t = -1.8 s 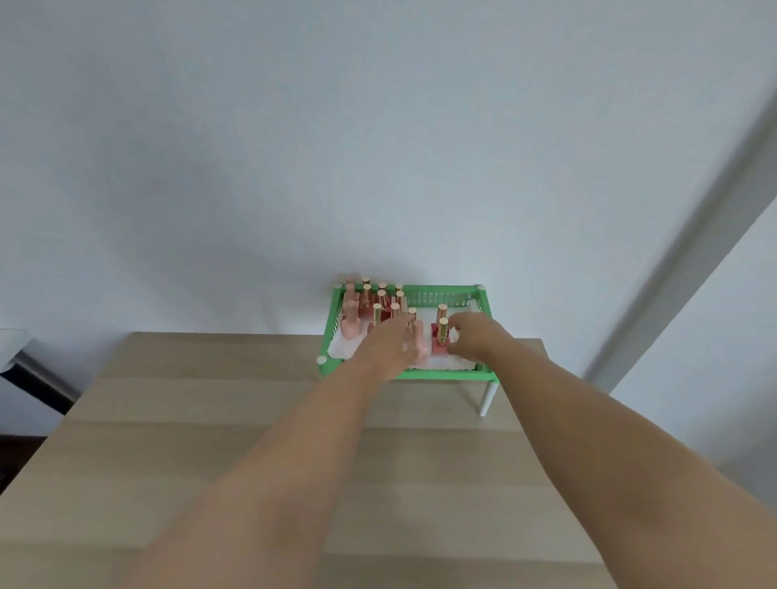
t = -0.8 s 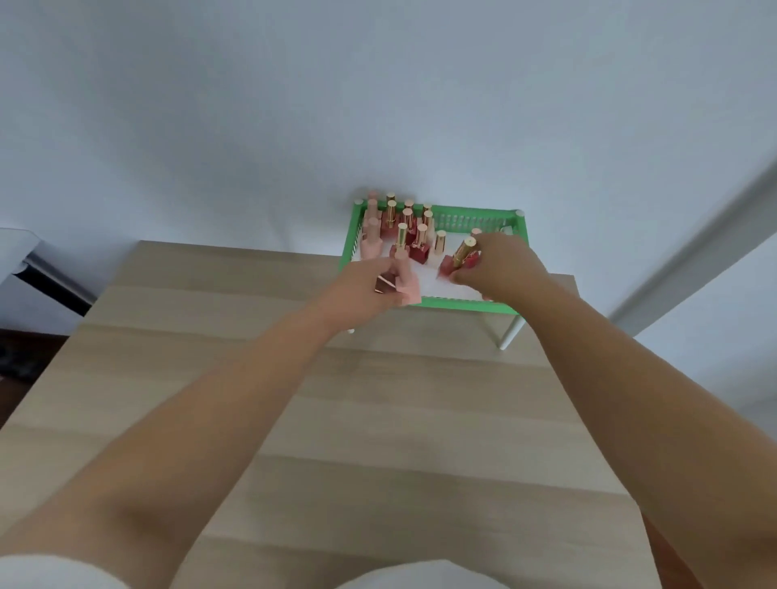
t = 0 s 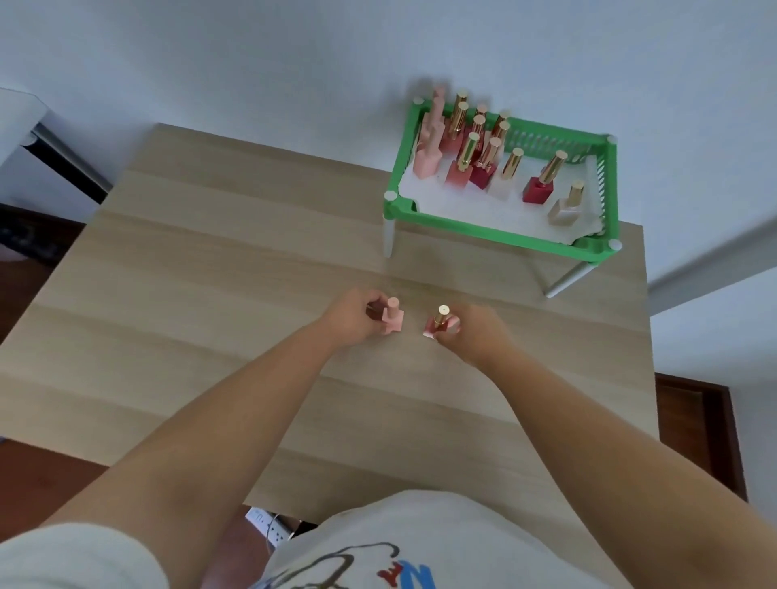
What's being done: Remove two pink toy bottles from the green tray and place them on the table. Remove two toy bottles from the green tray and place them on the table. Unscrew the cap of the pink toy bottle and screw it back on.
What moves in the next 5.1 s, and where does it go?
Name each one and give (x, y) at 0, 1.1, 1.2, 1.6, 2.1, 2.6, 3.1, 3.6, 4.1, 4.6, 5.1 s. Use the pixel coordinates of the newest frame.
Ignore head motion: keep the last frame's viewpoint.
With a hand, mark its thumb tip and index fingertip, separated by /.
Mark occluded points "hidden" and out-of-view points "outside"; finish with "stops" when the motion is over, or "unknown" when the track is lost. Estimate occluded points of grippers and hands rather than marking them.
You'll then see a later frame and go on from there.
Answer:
pink toy bottle with pink cap: (392, 317) (402, 320) (402, 320) (402, 320) (402, 320) (402, 320) (402, 320) (402, 320) (402, 320) (390, 326) (380, 328)
dark red toy bottle with gold cap: (541, 186) (541, 186) (541, 186) (543, 185) (549, 177) (513, 332) (500, 342) (498, 336) stops
white toy bottle with gold cap: (566, 209) (566, 209) (566, 209) (567, 205) (601, 204) (568, 320) (532, 358) stops
left hand: (384, 331)/(388, 318) (540, 206)/(538, 180) (539, 200)/(532, 171) (537, 192)/(534, 183) (548, 188)/(542, 179) (507, 341)/(506, 330) (478, 348)/(484, 356) (451, 347)/(461, 332) (392, 342)/(383, 305) (391, 334)/(388, 314) (382, 340)/(383, 320)
right hand: (437, 334)/(437, 334) (593, 219)/(606, 191) (586, 219)/(597, 187) (573, 207)/(572, 185) (593, 209)/(610, 201) (564, 333)/(574, 323) (530, 361)/(535, 357) (538, 371)/(551, 326) (447, 323)/(429, 295) (403, 317)/(394, 311) (424, 337)/(417, 320)

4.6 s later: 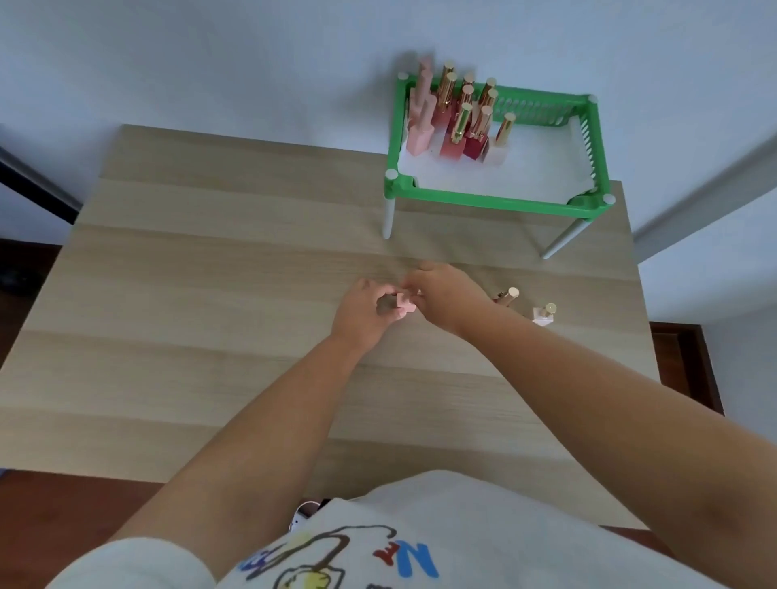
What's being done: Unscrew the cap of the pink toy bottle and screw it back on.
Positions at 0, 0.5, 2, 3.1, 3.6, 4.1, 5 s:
pink toy bottle with pink cap: (404, 304) (401, 305) (397, 329) (411, 329) (413, 333) (416, 335) (391, 293)
left hand: (404, 312)/(397, 293) (402, 316)/(401, 297) (403, 335)/(402, 308) (417, 333)/(416, 306) (418, 334)/(417, 312) (408, 332)/(416, 309) (390, 306)/(389, 284)
right hand: (417, 293)/(406, 288) (444, 307)/(435, 292) (444, 329)/(442, 311) (456, 324)/(454, 311) (457, 329)/(449, 311) (456, 330)/(446, 315) (454, 299)/(448, 289)

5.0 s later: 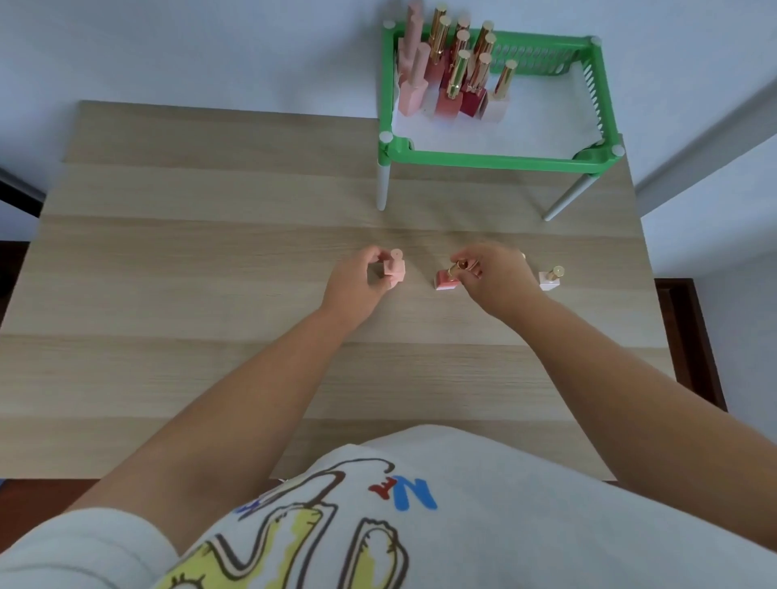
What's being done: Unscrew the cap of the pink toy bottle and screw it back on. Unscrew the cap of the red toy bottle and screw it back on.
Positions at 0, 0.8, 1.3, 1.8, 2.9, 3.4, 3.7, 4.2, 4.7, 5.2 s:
coral red toy bottle with gold cap: (449, 277) (426, 331) (428, 330) (428, 321) (426, 317) (425, 315) (425, 313) (427, 312) (433, 302) (453, 280)
left hand: (392, 281)/(389, 258) (428, 340)/(424, 321) (428, 337)/(429, 314) (431, 329)/(430, 305) (429, 327)/(429, 301) (429, 325)/(428, 299) (428, 325)/(427, 299) (431, 320)/(430, 298) (442, 313)/(436, 288) (423, 341)/(413, 301)
right hand: (460, 269)/(452, 259) (460, 334)/(451, 320) (465, 323)/(456, 317) (466, 327)/(455, 311) (466, 331)/(466, 309) (466, 320)/(465, 296) (468, 321)/(465, 305) (469, 313)/(467, 300) (463, 302)/(463, 291) (455, 275)/(459, 267)

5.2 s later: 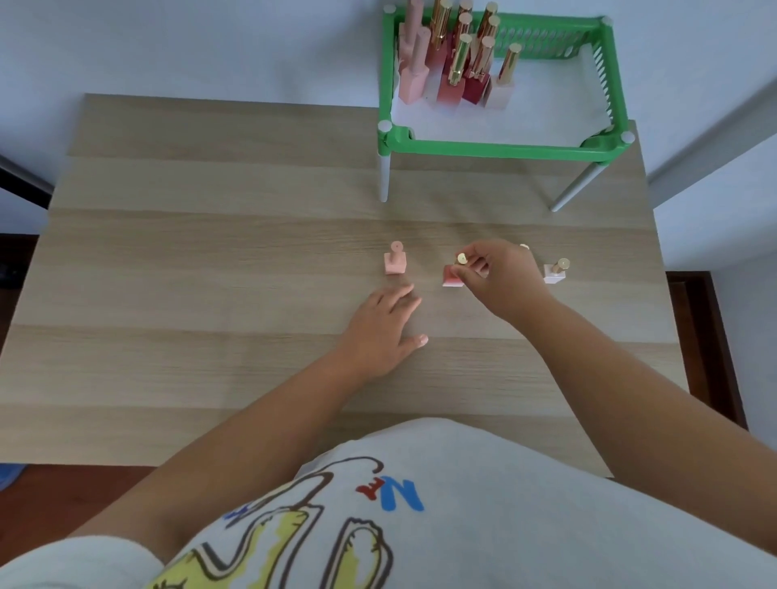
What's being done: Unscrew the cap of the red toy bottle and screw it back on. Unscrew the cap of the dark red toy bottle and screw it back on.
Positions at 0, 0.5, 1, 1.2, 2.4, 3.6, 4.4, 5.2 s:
dark red toy bottle with gold cap: (505, 270) (501, 274) (497, 277) (492, 296) (457, 329) (457, 327) (456, 330) (455, 335)
left hand: (424, 334)/(415, 294) (416, 343)/(414, 299) (426, 342)/(423, 300) (454, 343)/(447, 301) (458, 338)/(456, 319) (458, 337)/(456, 316) (457, 339)/(455, 317) (457, 344)/(454, 324)
right hand: (456, 267)/(460, 260) (479, 249)/(480, 212) (513, 266)/(505, 258) (506, 286)/(500, 278) (498, 301)/(493, 320) (491, 332)/(487, 318) (485, 345)/(487, 309) (488, 351)/(485, 324)

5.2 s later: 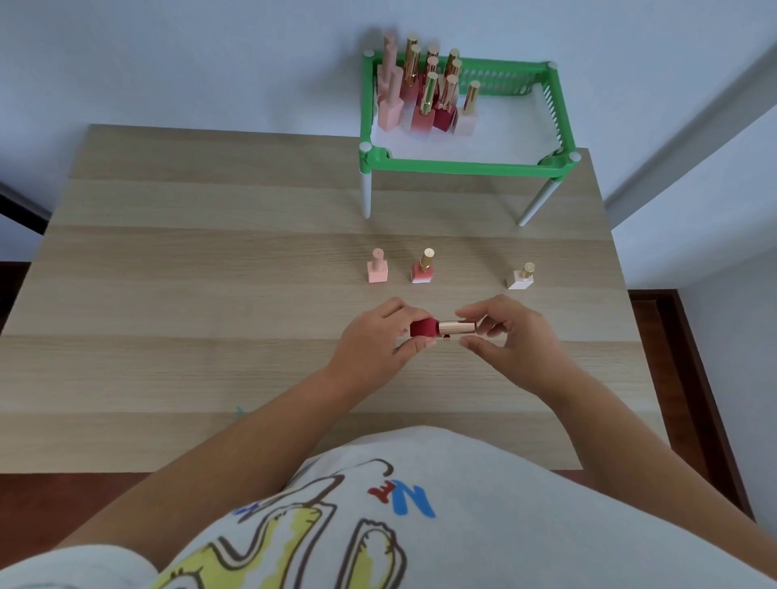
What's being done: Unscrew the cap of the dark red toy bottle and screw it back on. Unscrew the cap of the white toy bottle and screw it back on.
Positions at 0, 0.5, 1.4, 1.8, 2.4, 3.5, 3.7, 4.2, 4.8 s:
dark red toy bottle with gold cap: (431, 328) (437, 332) (463, 272) stops
white toy bottle with gold cap: (521, 278) (521, 278) (521, 278) (521, 278) (487, 309) (450, 336) (446, 332) (442, 326) (441, 326)
left hand: (434, 336)/(431, 319) (439, 339)/(431, 321) (424, 366)/(430, 327) (425, 366)/(430, 327) (448, 350)/(448, 323) (441, 347)/(436, 330) (440, 342)/(435, 324) (437, 336)/(431, 317) (438, 335)/(432, 317)
right hand: (461, 341)/(458, 316) (469, 334)/(464, 325) (477, 264)/(470, 262) (511, 262)/(512, 239) (490, 311)/(484, 302) (483, 329)/(487, 309) (479, 323)/(482, 304) (473, 322)/(476, 321) (474, 334)/(468, 318)

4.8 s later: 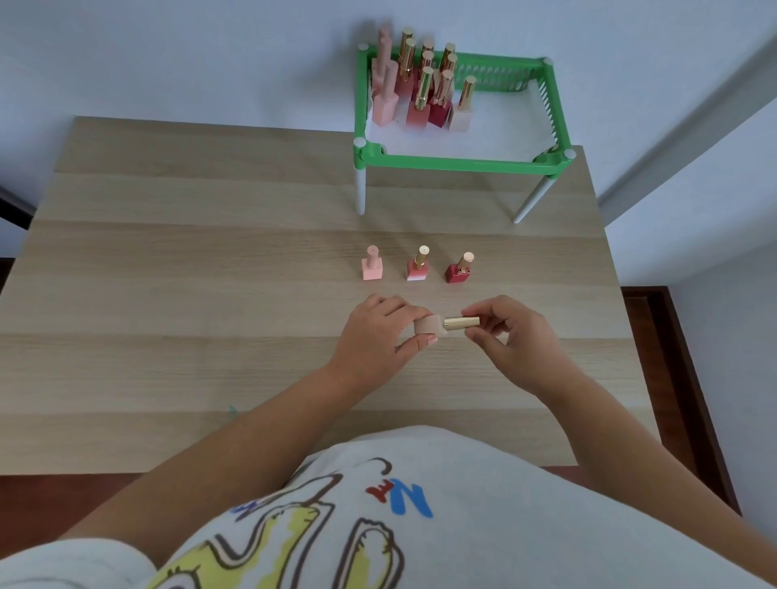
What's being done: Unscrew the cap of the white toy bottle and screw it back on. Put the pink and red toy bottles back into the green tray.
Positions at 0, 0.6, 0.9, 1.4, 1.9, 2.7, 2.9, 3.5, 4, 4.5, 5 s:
pink toy bottle with pink cap: (371, 265) (371, 265) (371, 265) (371, 265) (371, 265) (371, 265) (371, 265) (375, 264) (387, 155) (391, 111) (390, 110)
coral red toy bottle with gold cap: (418, 266) (418, 266) (418, 266) (418, 266) (418, 266) (418, 266) (418, 266) (416, 266) (430, 155) (419, 117) (419, 115)
white toy bottle with gold cap: (436, 324) (437, 326) (438, 328) (437, 327) (438, 324) (487, 272) (492, 266) stops
left hand: (432, 333)/(426, 315) (433, 333)/(427, 315) (433, 336)/(428, 316) (433, 335)/(428, 316) (434, 332)/(425, 313) (374, 265)/(376, 257) (374, 256)/(367, 244) (373, 259)/(374, 248) (389, 137)/(384, 117) (397, 91)/(394, 76) (402, 104)/(389, 70)
right hand: (469, 332)/(463, 316) (467, 335)/(456, 317) (465, 326)/(458, 326) (463, 336)/(456, 318) (465, 328)/(458, 314) (498, 263)/(493, 255) (495, 260)/(501, 242) (422, 253)/(413, 251) (439, 131)/(436, 117) (425, 99)/(419, 86) (428, 119)/(438, 94)

